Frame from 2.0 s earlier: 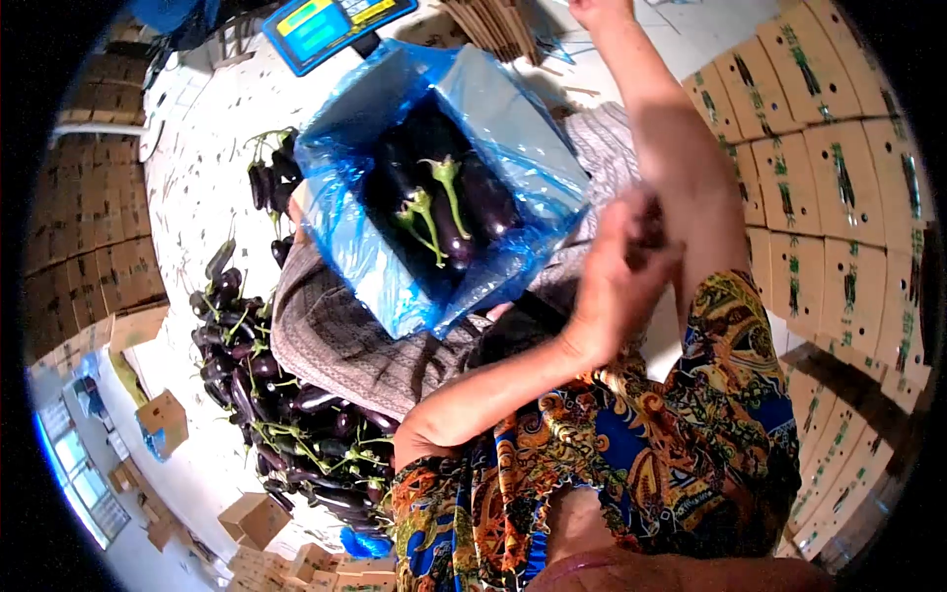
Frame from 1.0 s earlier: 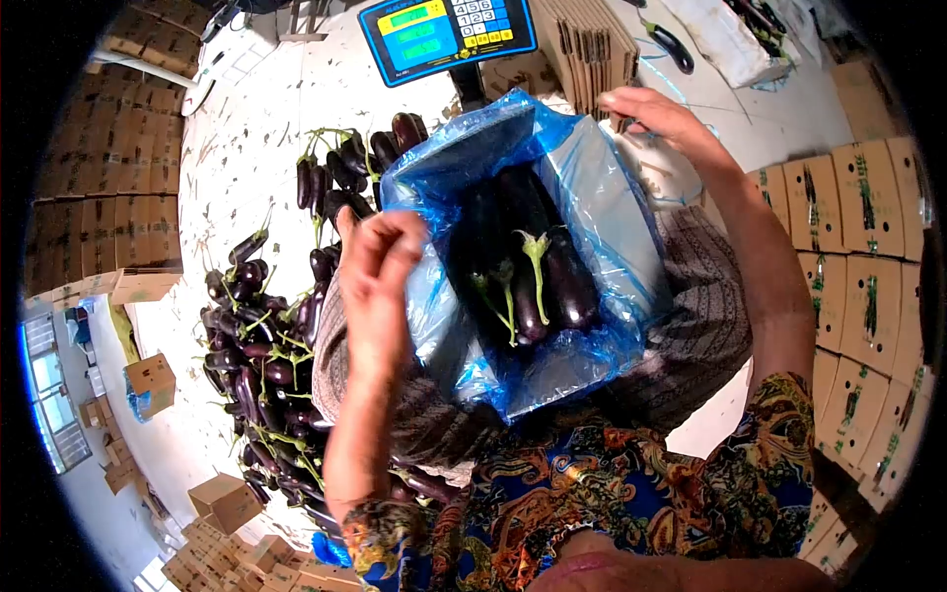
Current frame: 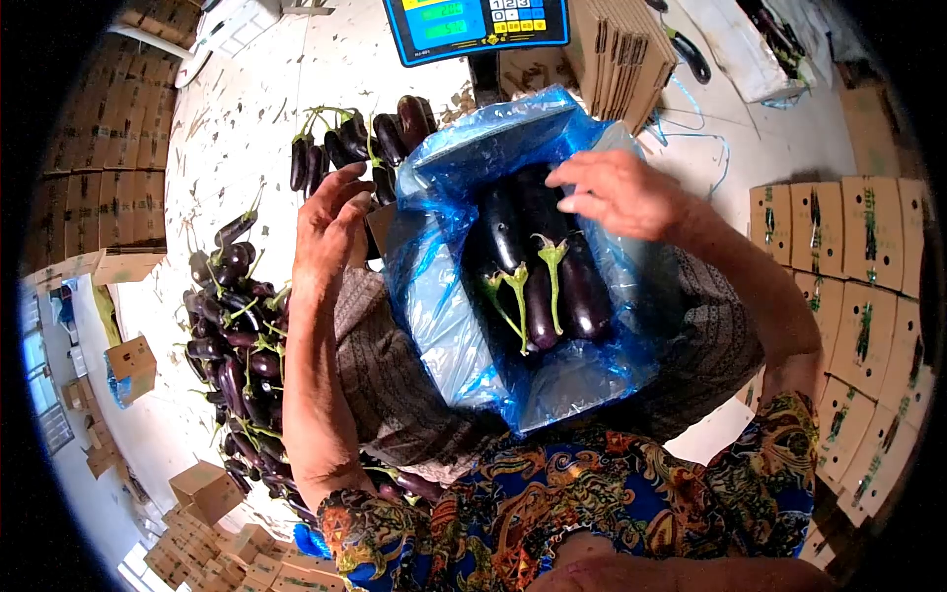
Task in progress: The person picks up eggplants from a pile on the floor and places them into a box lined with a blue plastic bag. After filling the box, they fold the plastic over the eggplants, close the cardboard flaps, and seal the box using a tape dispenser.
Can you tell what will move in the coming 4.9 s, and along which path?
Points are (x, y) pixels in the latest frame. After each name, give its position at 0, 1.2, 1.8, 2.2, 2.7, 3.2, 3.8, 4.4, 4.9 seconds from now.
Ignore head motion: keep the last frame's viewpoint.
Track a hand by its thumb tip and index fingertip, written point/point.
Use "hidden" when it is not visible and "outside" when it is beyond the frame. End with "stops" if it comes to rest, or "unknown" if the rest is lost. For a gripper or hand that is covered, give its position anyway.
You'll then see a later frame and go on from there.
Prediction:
dark eggplant with long stem: (503, 232) (503, 232) (505, 211) (528, 218) (534, 222) (526, 213) (283, 372) (331, 414) (301, 397)
dark eggplant with long stem: (540, 207) (540, 197) (556, 201) (599, 203) (594, 204) (594, 216) (553, 205) (565, 187) (563, 183)
left hand: (363, 197)/(363, 166) (461, 258)/(485, 226) (507, 268)/(533, 243) (522, 267)/(560, 234) (559, 237)/(581, 223) (512, 198)/(517, 188) (281, 374)/(275, 362) (351, 417)/(319, 423) (317, 395)/(290, 406)
right hand: (570, 198)/(561, 176) (551, 253)/(542, 218) (549, 212)/(545, 176) (641, 228)/(623, 207) (645, 224)/(627, 179) (601, 251)/(598, 202) (598, 255)/(579, 232) (602, 225)/(576, 195) (594, 222)/(577, 191)

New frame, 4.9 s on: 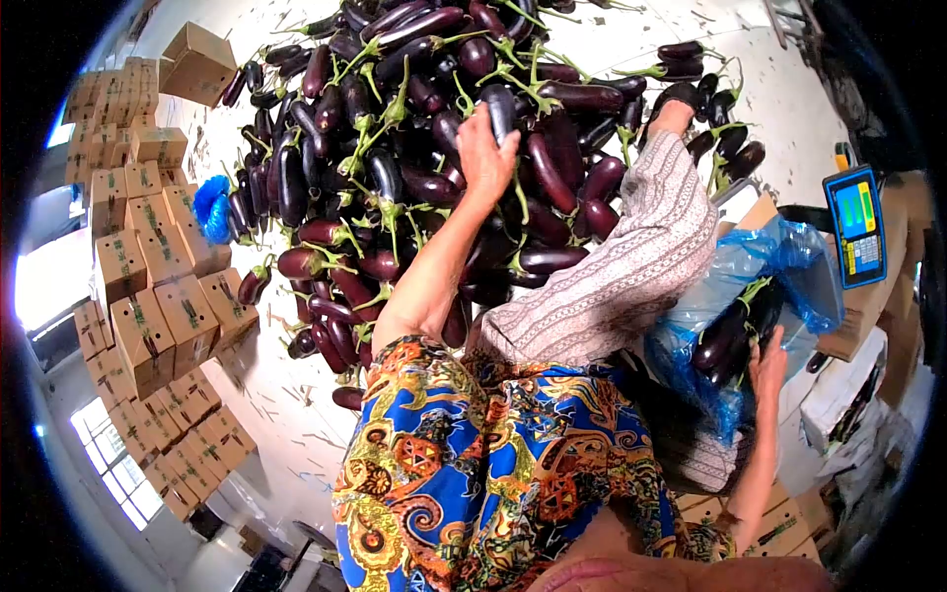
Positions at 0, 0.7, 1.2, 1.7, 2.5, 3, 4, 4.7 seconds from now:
cardboard box: (740, 314) (740, 314) (740, 314) (740, 314) (740, 314) (740, 314) (739, 313) (716, 309)
blue plastic liner bag: (743, 321) (743, 321) (743, 321) (743, 321) (743, 321) (743, 321) (741, 314) (716, 309)
dark eggplant with long stem: (499, 118) (517, 113) (517, 113) hidden hidden hidden hidden hidden
long dark purple eggplant: (291, 185) (281, 167) (330, 195) (548, 147) (757, 288) (768, 291) (764, 298) (764, 298)
left hand: (517, 140)/(482, 109) (294, 166)/(262, 166) (311, 209)/(344, 199) (515, 154)/(543, 110) (756, 261)/(781, 279) (744, 312)/(768, 301) (822, 256)/(823, 231) (794, 246)/(802, 227)
right hand: (760, 342)/(777, 324) (762, 332)/(760, 348) (755, 339)/(774, 322) (748, 345)/(766, 334) (746, 333)/(753, 328) (744, 337)/(750, 329) (799, 340)/(816, 334) (795, 336)/(804, 331)

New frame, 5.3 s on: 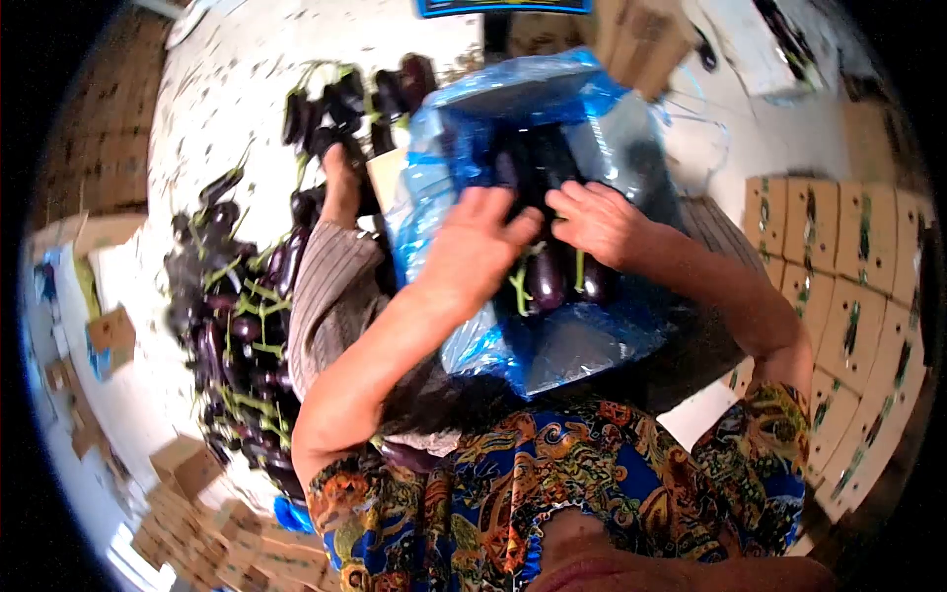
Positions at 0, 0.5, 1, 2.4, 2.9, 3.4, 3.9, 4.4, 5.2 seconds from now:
long dark purple eggplant: (515, 192) (515, 207) (517, 220) (245, 374) hidden hidden hidden hidden hidden
glossy purple eggplant: (546, 274) (546, 274) (546, 274) (546, 274) (546, 274) (554, 253) (484, 235) (533, 213) (530, 205)
left hand: (507, 242)/(532, 217) (538, 240)/(551, 218) (542, 253)/(560, 222) (273, 390)/(272, 371) (316, 375)/(308, 350) (551, 271)/(574, 254) (469, 265)/(434, 175) (538, 184)/(500, 147) (543, 249)/(552, 229)
right hand: (571, 239)/(572, 230) (600, 212)/(591, 198) (594, 228)/(582, 212) (586, 203)/(582, 176) (571, 190)/(574, 139) (572, 190)/(574, 157) (570, 189)/(571, 163) (560, 190)/(569, 168) (567, 193)/(571, 171)

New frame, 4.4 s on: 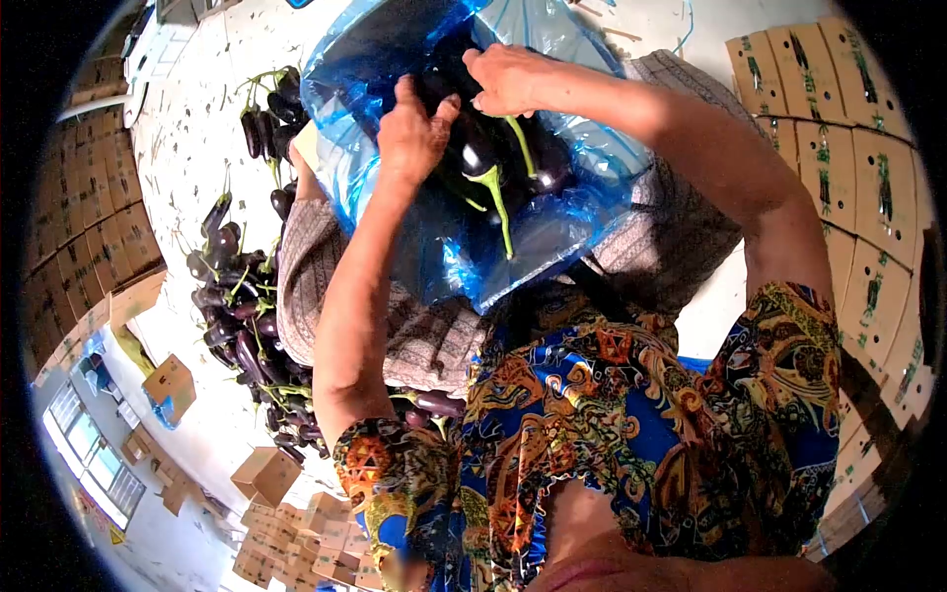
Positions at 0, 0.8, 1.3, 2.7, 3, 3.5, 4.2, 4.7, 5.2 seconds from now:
blue plastic liner bag: (473, 141) (473, 141) (473, 141) (473, 141) (480, 121) (490, 133) (492, 154) (500, 143) (513, 182)
glossy purple eggplant: (462, 130) (455, 123) (472, 189) (480, 156) (482, 169) (482, 169) (482, 169) (482, 169) hidden
left hand: (454, 99)/(406, 80) (486, 163)/(491, 140) (462, 142)/(426, 111) (450, 98)/(431, 76) (395, 82)/(364, 46) (402, 128)/(412, 111) (430, 152)/(444, 134) (441, 147)/(450, 132) (427, 164)/(405, 129)
right hand: (483, 97)/(487, 70) (495, 97)/(494, 74) (507, 93)/(503, 79) (491, 108)/(472, 72) (483, 116)/(477, 80) outside (536, 66)/(551, 51) outside (576, 116)/(578, 46)

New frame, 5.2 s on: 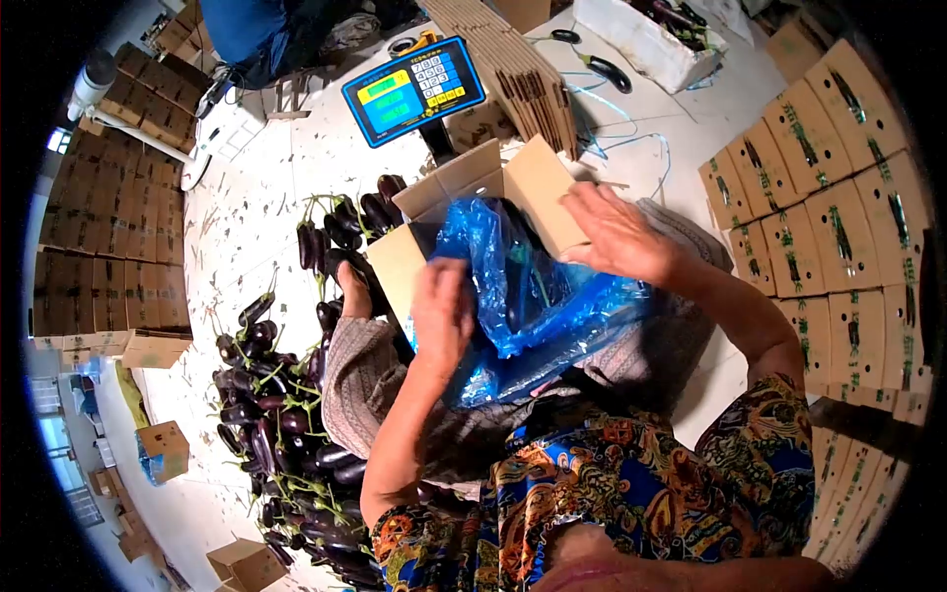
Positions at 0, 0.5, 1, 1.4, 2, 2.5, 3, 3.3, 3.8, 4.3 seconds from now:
blue plastic liner bag: (525, 303) (527, 315) (527, 328) (481, 295) (497, 284) (503, 281) (505, 282) (495, 278) (508, 273) (509, 271)
left hand: (467, 291)/(454, 264) (475, 331)/(471, 322) (480, 414)/(457, 371) (383, 354)/(386, 346) (456, 288)/(438, 262) (459, 303)/(469, 281) (491, 274)/(481, 244) (431, 266)/(440, 250) (496, 326)/(498, 307) (468, 259)/(448, 228)
right hand: (566, 257)/(566, 208) (624, 294)/(640, 283) (623, 331)/(618, 336) (553, 259)/(548, 226) (542, 334)/(547, 320) (554, 306)/(537, 297) (549, 336)/(535, 334) (563, 284)/(548, 287) (504, 236)/(500, 233) (518, 229)/(502, 224)

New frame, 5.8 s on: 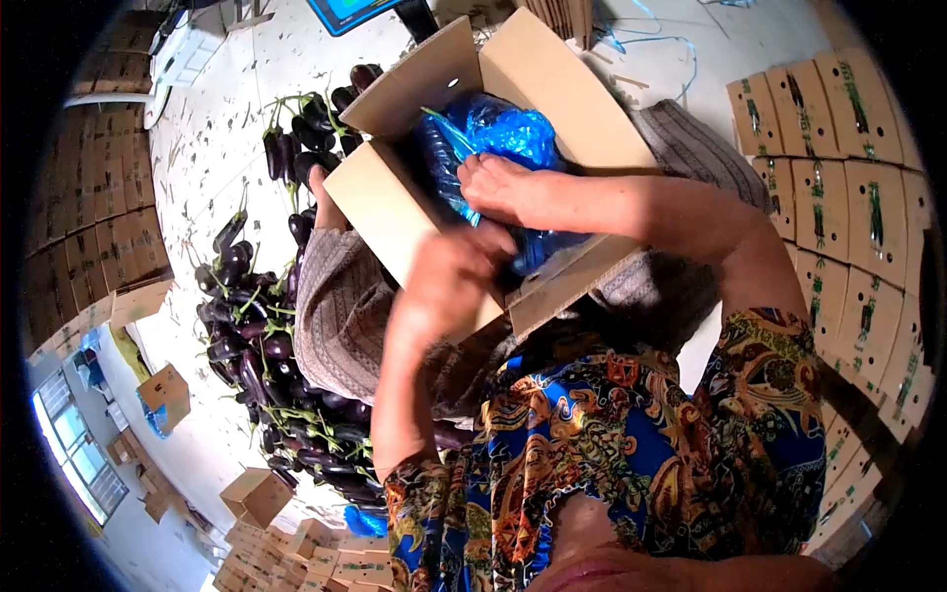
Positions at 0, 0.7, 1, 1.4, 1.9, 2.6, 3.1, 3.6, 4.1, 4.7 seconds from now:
cardboard box: (491, 178) (491, 178) (491, 178) (491, 178) (491, 178) (489, 181) (507, 169) (507, 156) (511, 151) (478, 166)
blue plastic liner bag: (500, 170) (508, 181) (506, 185) (502, 183) (510, 190) (506, 186) (520, 195) (530, 152) stops
left hand: (493, 261)/(510, 227) (471, 195)/(473, 185) (472, 204)/(472, 183) (452, 163)/(450, 162) (460, 176)/(457, 158) (393, 95)/(387, 56) (454, 104)/(468, 92) (495, 131)/(476, 97) (525, 160)/(491, 104) (390, 135)/(372, 128)
right hand: (489, 200)/(495, 192) (485, 140)/(476, 135) (456, 154)/(443, 145) (496, 154)/(483, 144) (458, 138)/(445, 134) (482, 170)/(481, 152) (495, 158)/(507, 134) (544, 228)/(550, 202) (589, 131)/(611, 74) (533, 266)/(532, 165)

